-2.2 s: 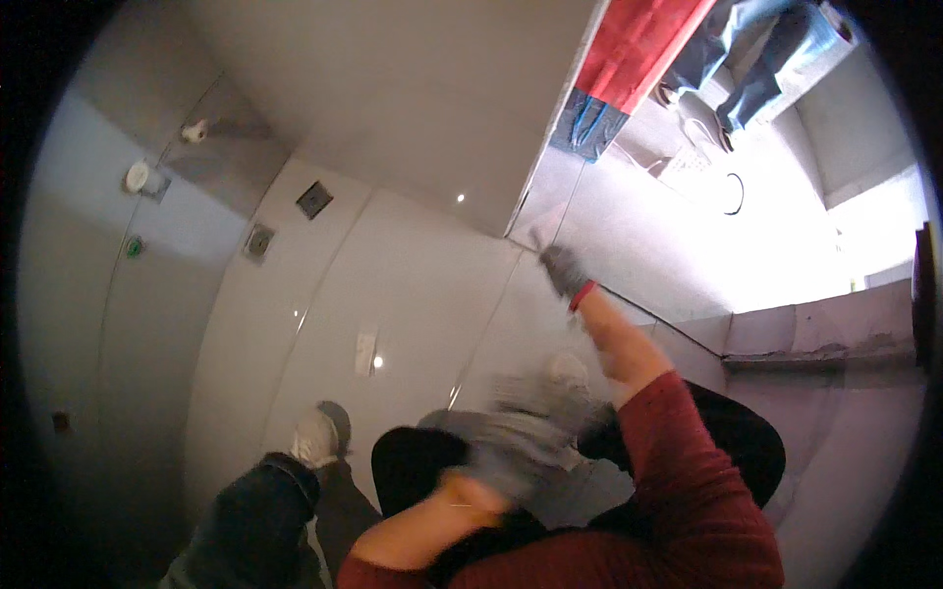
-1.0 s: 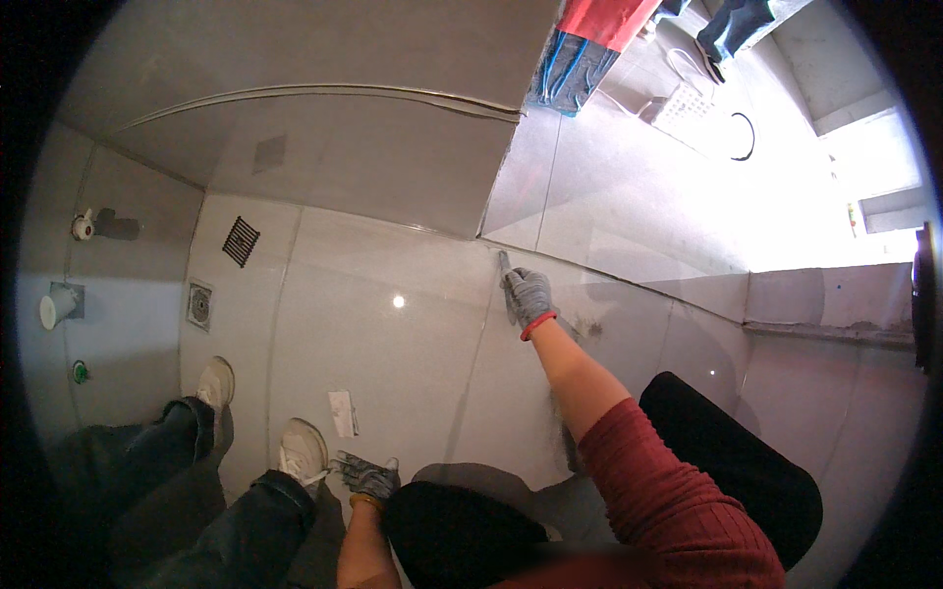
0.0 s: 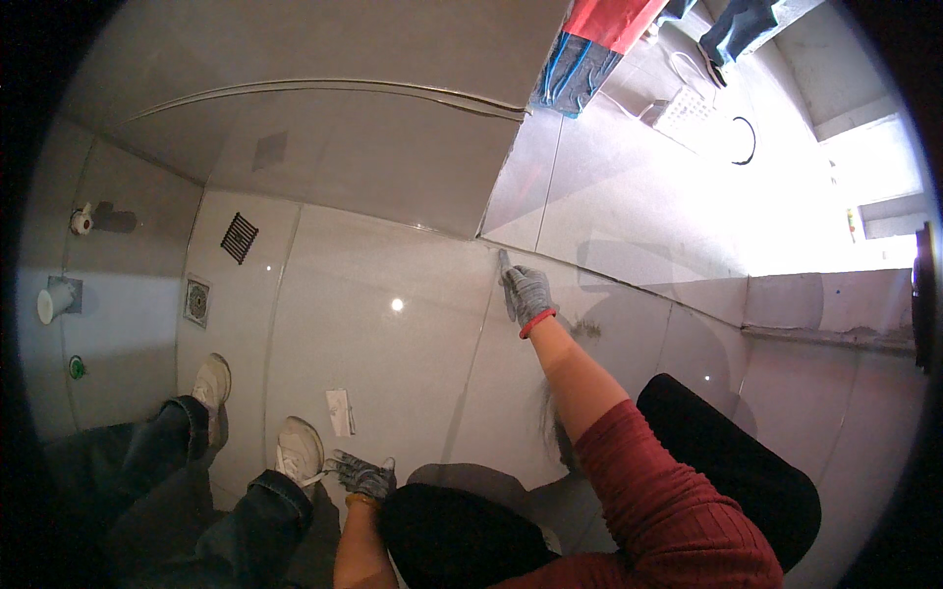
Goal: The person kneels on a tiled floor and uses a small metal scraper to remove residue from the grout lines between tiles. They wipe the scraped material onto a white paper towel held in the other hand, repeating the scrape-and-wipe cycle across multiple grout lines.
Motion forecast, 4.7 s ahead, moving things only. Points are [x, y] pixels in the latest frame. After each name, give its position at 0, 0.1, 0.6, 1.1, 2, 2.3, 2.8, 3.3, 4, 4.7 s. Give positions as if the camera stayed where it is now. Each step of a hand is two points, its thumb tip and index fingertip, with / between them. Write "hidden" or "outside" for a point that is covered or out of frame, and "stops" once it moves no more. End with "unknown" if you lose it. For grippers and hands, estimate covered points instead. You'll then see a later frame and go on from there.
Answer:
small metal scraper: [504, 265] [506, 265] [504, 263] [506, 271] [489, 352] [480, 380] [464, 472] [714, 328] [664, 348] [645, 329]
left hand: [390, 462]/[336, 454] [390, 462]/[336, 454] [390, 462]/[335, 453] [395, 460]/[337, 452] [395, 456]/[338, 450] [396, 454]/[340, 448] [399, 457]/[344, 448] [385, 463]/[364, 438] [376, 421]/[381, 394] [377, 390]/[373, 366]
right hand: [505, 269]/[501, 278] [506, 268]/[502, 278] [504, 262]/[502, 269] [508, 264]/[506, 270] [489, 338]/[484, 351] [478, 364]/[471, 378] [467, 467]/[461, 465] [726, 346]/[714, 352] [664, 353]/[659, 363] [644, 335]/[640, 342]

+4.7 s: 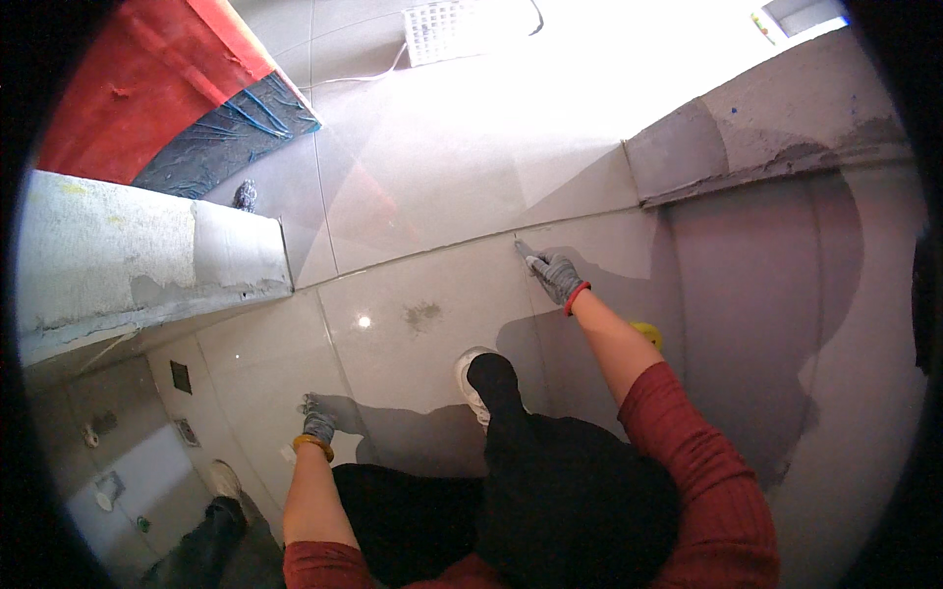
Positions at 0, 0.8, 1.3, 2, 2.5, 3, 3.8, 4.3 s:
small metal scraper: [528, 253] [525, 248] [525, 247] [526, 260] [534, 304] [539, 361] [543, 459] [543, 494]
left hand: [333, 421]/[323, 402] [334, 421]/[325, 404] [334, 421]/[320, 402] [325, 426]/[327, 412] [324, 423]/[316, 405] [307, 430]/[308, 416] [344, 379]/[341, 368] [352, 403]/[349, 389]
right hand: [527, 261]/[529, 268] [525, 252]/[528, 262] [526, 254]/[527, 257] [517, 256]/[526, 268] [527, 305]/[539, 319] [538, 358]/[541, 373] [549, 474]/[551, 477] [546, 496]/[549, 494]

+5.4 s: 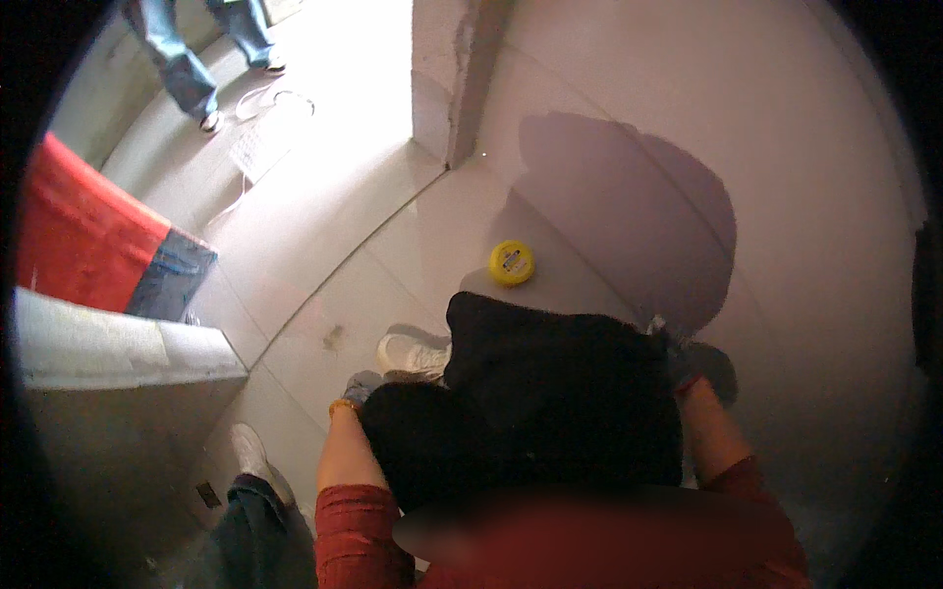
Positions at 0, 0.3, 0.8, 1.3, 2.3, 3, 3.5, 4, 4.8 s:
small metal scraper: [657, 327] [558, 136] [435, 271] [391, 249] [377, 401] [388, 372] [390, 344] [376, 353] [350, 368]
folded soiled white paper towel: hidden [320, 512] [320, 512] [320, 512] [320, 512] [320, 512] [320, 512] [331, 512] [311, 368]
left hand: [372, 398]/[367, 385] [375, 411]/[368, 397] [384, 435]/[367, 422] [469, 435]/[426, 417] [499, 441]/[446, 423] [473, 457]/[437, 426] [333, 508]/[332, 514] [356, 512]/[358, 516] [341, 375]/[342, 368]
right hand: [661, 318]/[652, 324] [591, 152]/[584, 166] [448, 264]/[460, 258] [385, 257]/[392, 250] [378, 393]/[388, 389] [392, 371]/[398, 370] [393, 343]/[402, 344] [375, 352]/[386, 357] [358, 371]/[364, 374]

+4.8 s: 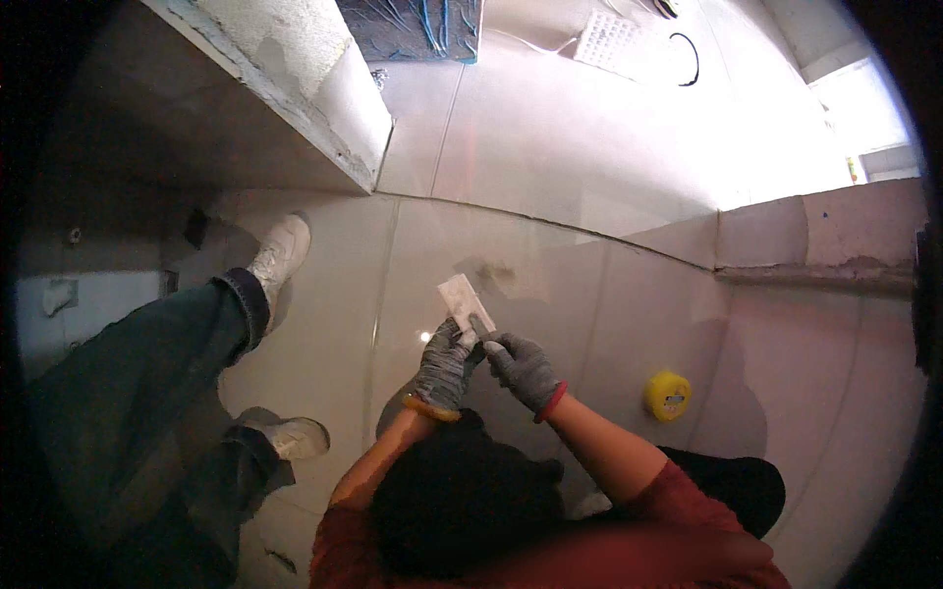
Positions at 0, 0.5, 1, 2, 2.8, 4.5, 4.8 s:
small metal scraper: [482, 330] [487, 354] [471, 344] [650, 471] outside hidden hidden
left hand: [469, 330]/[471, 317] [460, 333]/[460, 322] [460, 333]/[464, 327] [460, 554]/[466, 517] outside unknown
right hand: [488, 347]/[485, 349] [494, 368]/[493, 371] [481, 371]/[479, 364] [671, 485]/[671, 482] unknown

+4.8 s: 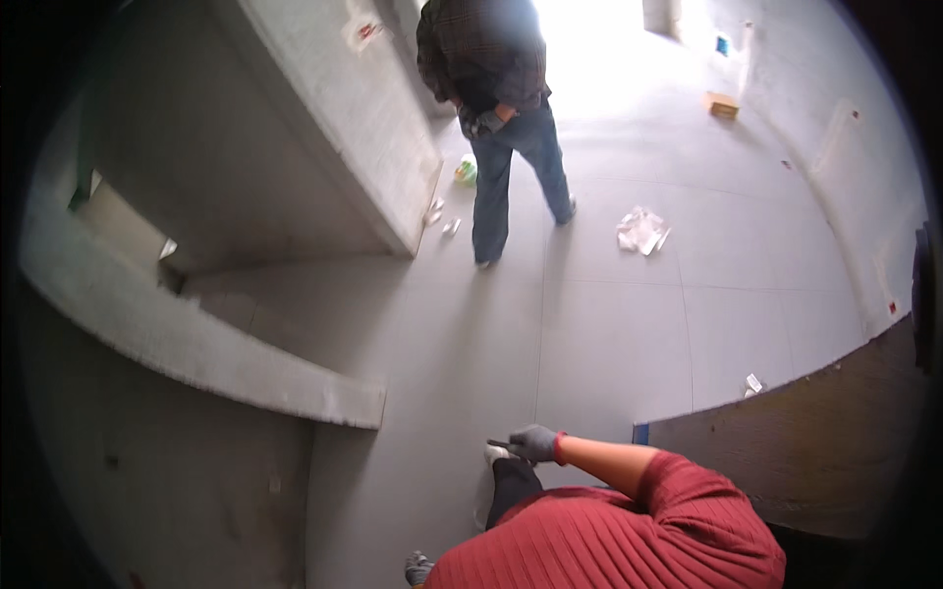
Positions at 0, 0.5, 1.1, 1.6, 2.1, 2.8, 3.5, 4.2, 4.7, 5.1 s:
small metal scraper: [501, 443] [525, 272] [609, 197] [644, 231] [654, 229] [645, 148] [631, 83] [612, 43] [614, 33] [604, 24]
fresh white paper towel sheet: hidden hidden [645, 231] [645, 231] [645, 231] [645, 175] [599, 95] [602, 56] [618, 33] [600, 26]
left hand: [420, 527]/[420, 528] [485, 290]/[506, 278] [539, 182]/[546, 189] [611, 178]/[605, 181] [635, 226]/[627, 223] [639, 178]/[642, 178] [596, 94]/[595, 89] [589, 52]/[589, 53] [610, 29]/[611, 31] [592, 23]/[594, 25]
right hand: [508, 451]/[512, 450] [523, 282]/[530, 277] [615, 199]/[617, 204] [642, 230]/[646, 234] [653, 226]/[656, 230] [654, 213]/[654, 218] [631, 84]/[631, 89] [616, 43]/[615, 43] [617, 31]/[616, 34] [608, 23]/[607, 26]

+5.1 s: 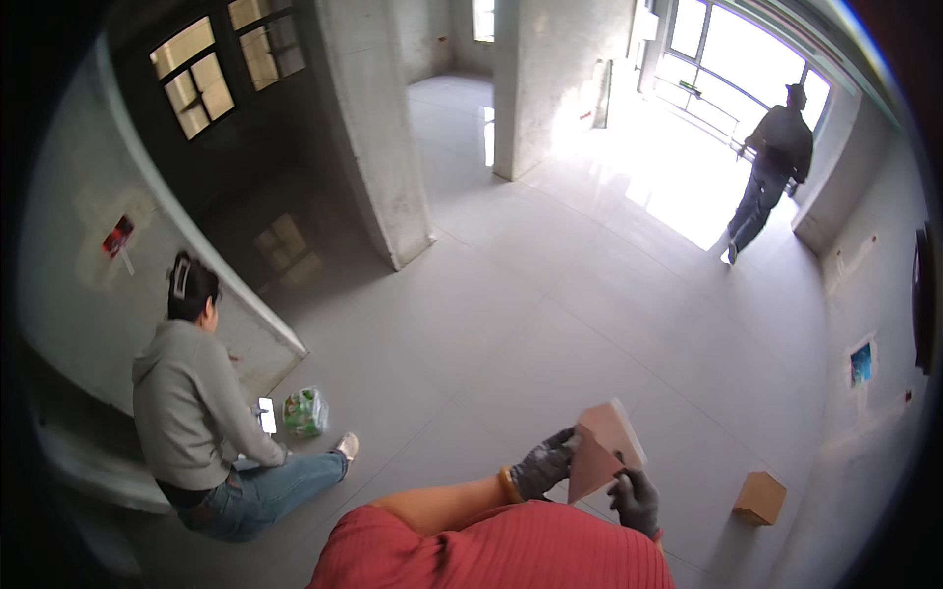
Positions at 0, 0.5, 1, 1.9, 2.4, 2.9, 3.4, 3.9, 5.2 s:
small metal scraper: [620, 459] hidden hidden [569, 102] [534, 70] [496, 84] [472, 73] [454, 65] hidden
fresh white paper towel sheet: [604, 448] [600, 283] [597, 197] [537, 139] [525, 103] [496, 88] [455, 84] [418, 84] [396, 75]
left hand: [578, 439]/[590, 434] [577, 281]/[587, 282] [582, 187]/[585, 190] [538, 134]/[531, 137] [527, 98]/[520, 98] [488, 85]/[489, 89] [458, 81]/[454, 84] [408, 81]/[410, 84] [394, 74]/[393, 76]
right hand: [625, 480]/[618, 477] [597, 293]/[594, 297] [590, 214]/[586, 212] [572, 99]/[569, 103] [536, 69]/[533, 70] [498, 82]/[497, 86] [452, 68]/[450, 72] [454, 64]/[454, 67] [459, 79]/[460, 82]

